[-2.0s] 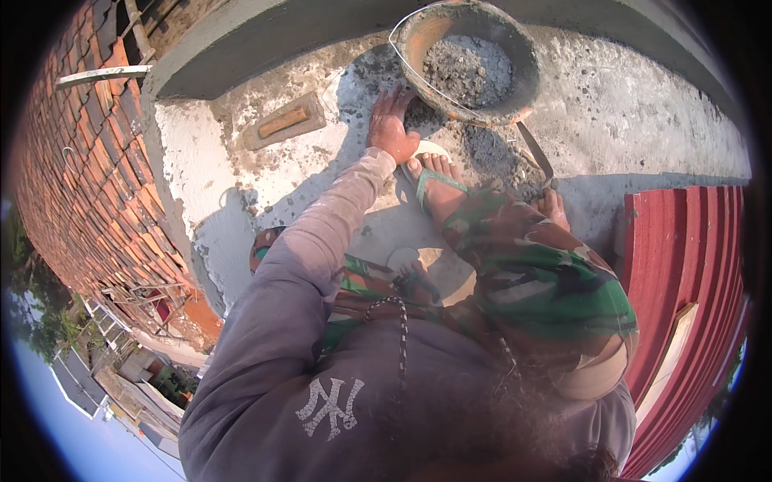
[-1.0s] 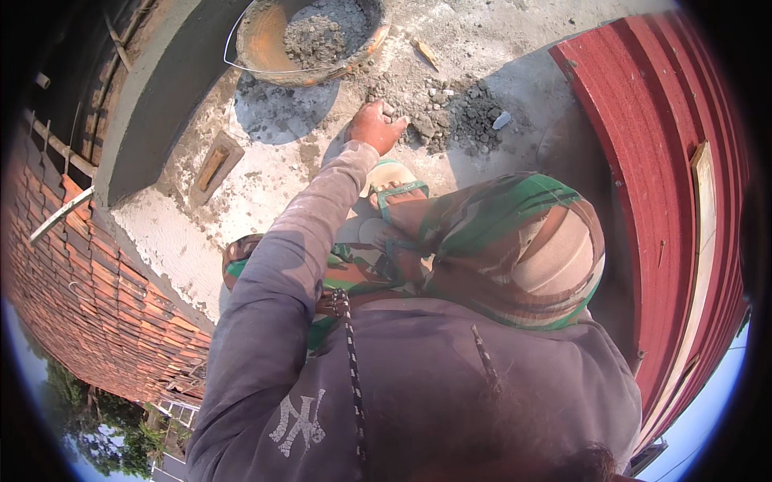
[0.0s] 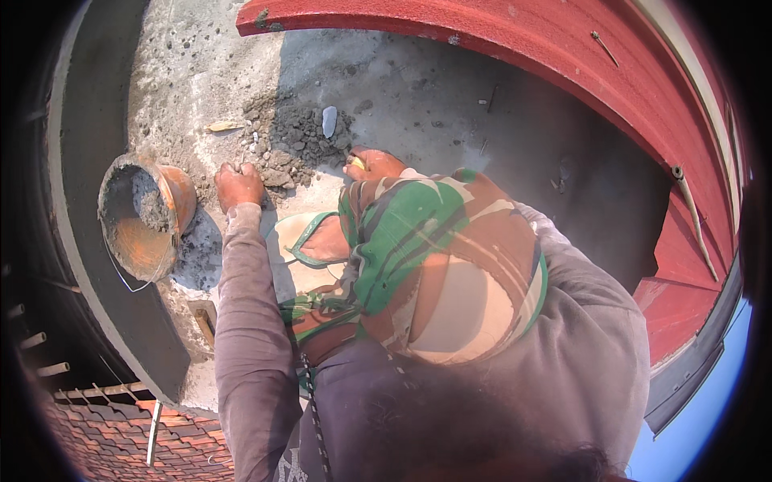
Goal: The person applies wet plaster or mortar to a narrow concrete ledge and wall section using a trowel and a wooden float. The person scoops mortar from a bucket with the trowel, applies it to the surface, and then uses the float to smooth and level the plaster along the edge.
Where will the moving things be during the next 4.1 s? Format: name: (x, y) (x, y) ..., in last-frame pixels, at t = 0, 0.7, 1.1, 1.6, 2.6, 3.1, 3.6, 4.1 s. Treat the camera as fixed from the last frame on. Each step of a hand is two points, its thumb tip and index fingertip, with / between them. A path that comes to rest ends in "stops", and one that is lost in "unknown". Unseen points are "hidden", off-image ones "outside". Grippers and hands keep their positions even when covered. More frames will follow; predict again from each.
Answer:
steel trowel: (356, 161) (486, 127) (506, 157) (461, 147) (503, 131) (510, 137) (492, 134) (394, 112)
thin metal nail: hidden hidden (292, 169) (315, 167) (424, 110) hidden hidden hidden
left hand: (244, 168)/(231, 170) (240, 184)/(243, 185) (280, 155)/(288, 152) (313, 160)/(316, 160) (413, 130)/(403, 129) (380, 173)/(385, 162) (434, 145)/(421, 136) (260, 211)/(249, 207)
right hand: (347, 168)/(354, 161) (473, 142)/(485, 136) (490, 164)/(499, 164) (471, 194)/(482, 191) (450, 105)/(452, 107) (501, 161)/(508, 168) (459, 156)/(468, 156) (307, 251)/(309, 239)

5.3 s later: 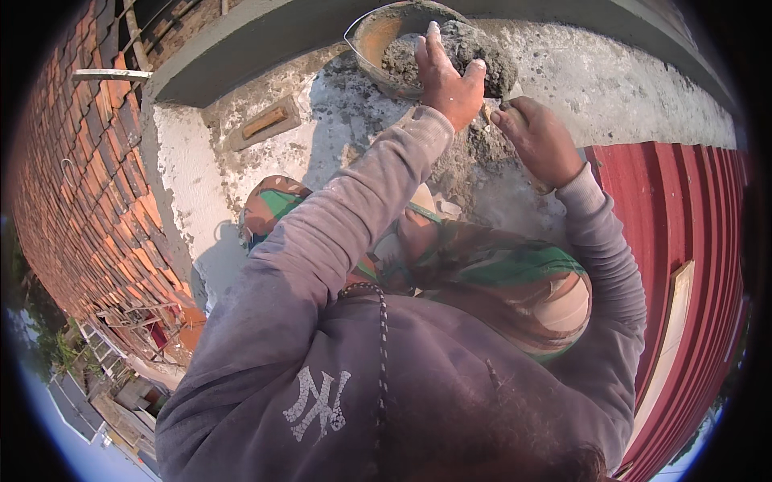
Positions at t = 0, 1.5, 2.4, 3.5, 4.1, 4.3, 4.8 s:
mortar-caked bucket with wire handle: (402, 51) (402, 51) (417, 55) (288, 217) stops
steel trowel: (492, 78) (488, 176) (499, 74) (492, 90) (445, 100) (466, 100) (513, 104)
left hand: (475, 66)/(435, 29) (462, 146)/(456, 122) (398, 59)/(362, 68) (310, 245)/(330, 240) (416, 173)/(382, 170) (402, 169)/(361, 156) (432, 181)/(396, 149)
right hand: (500, 118)/(509, 116) (493, 194)/(494, 202) (488, 126)/(503, 123) (505, 134)/(511, 122) (471, 132)/(466, 118) (443, 76)/(437, 65) (521, 148)/(526, 140)

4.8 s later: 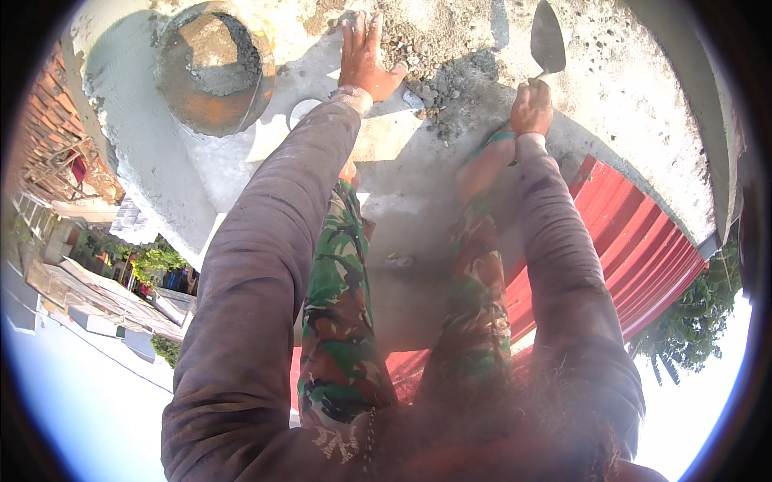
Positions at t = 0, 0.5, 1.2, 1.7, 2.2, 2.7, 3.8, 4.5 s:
steel trowel: (546, 42) (435, 66) (221, 99) (468, 149) (417, 82) (387, 83) (431, 65) (438, 82)
left hand: (405, 64)/(378, 14) (440, 67)/(397, 33) (201, 110)/(194, 94) (354, 61)/(319, 29) (421, 78)/(419, 37) (355, 85)/(334, 38) (422, 52)/(375, 31) (431, 65)/(426, 31)
right hand: (523, 85)/(533, 79) (433, 98)/(440, 99) (271, 144)/(280, 120) (438, 170)/(439, 171) (383, 115)/(385, 111) (366, 139)/(376, 140) (445, 73)/(454, 64) (423, 110)/(421, 119)

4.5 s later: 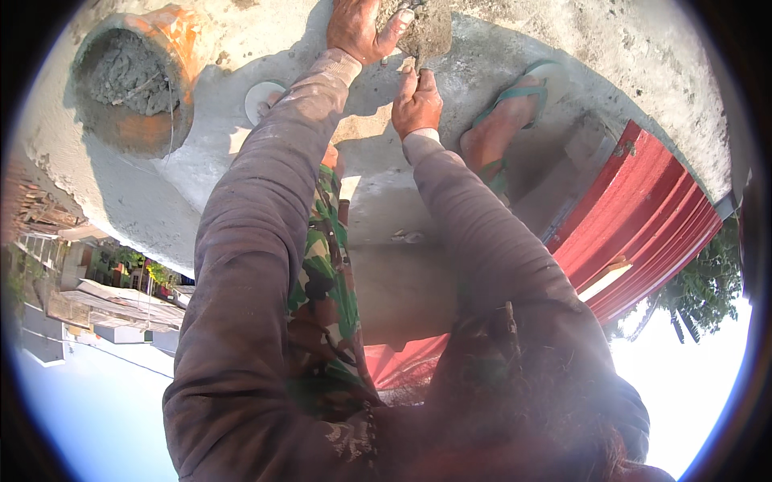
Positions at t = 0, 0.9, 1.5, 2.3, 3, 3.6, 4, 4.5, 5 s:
mortar-caked bucket with wire handle: (136, 82) (136, 82) (136, 82) (136, 82) (136, 82) (136, 82) (139, 78) (147, 138) (161, 170)
steel trowel: (426, 33) (218, 22) (290, 40) (359, 68) (197, 32) hidden hidden hidden hidden
left hand: (409, 9)/outside (82, 171)/(48, 168) (397, 39)/(329, 39) (354, 94)/(275, 51) (264, 254)/(261, 249) (195, 211)/(203, 198) (173, 135)/(184, 116) (165, 193)/(167, 180) (191, 212)/(194, 193)
right hand: (410, 69)/(410, 80) (234, 123)/(260, 96) outside (379, 142)/(393, 141) (269, 104)/(293, 66) outside unknown

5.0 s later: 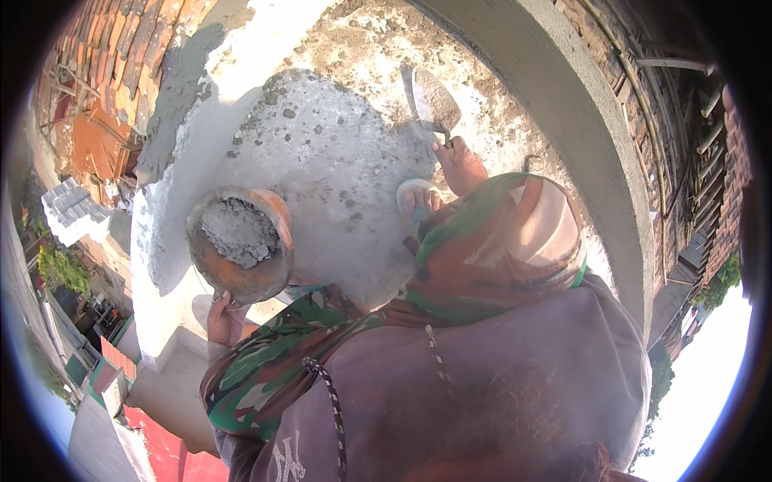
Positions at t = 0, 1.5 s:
steel trowel: (434, 106) (486, 52)
right hand: (444, 150)/(460, 155) (496, 90)/(509, 88)

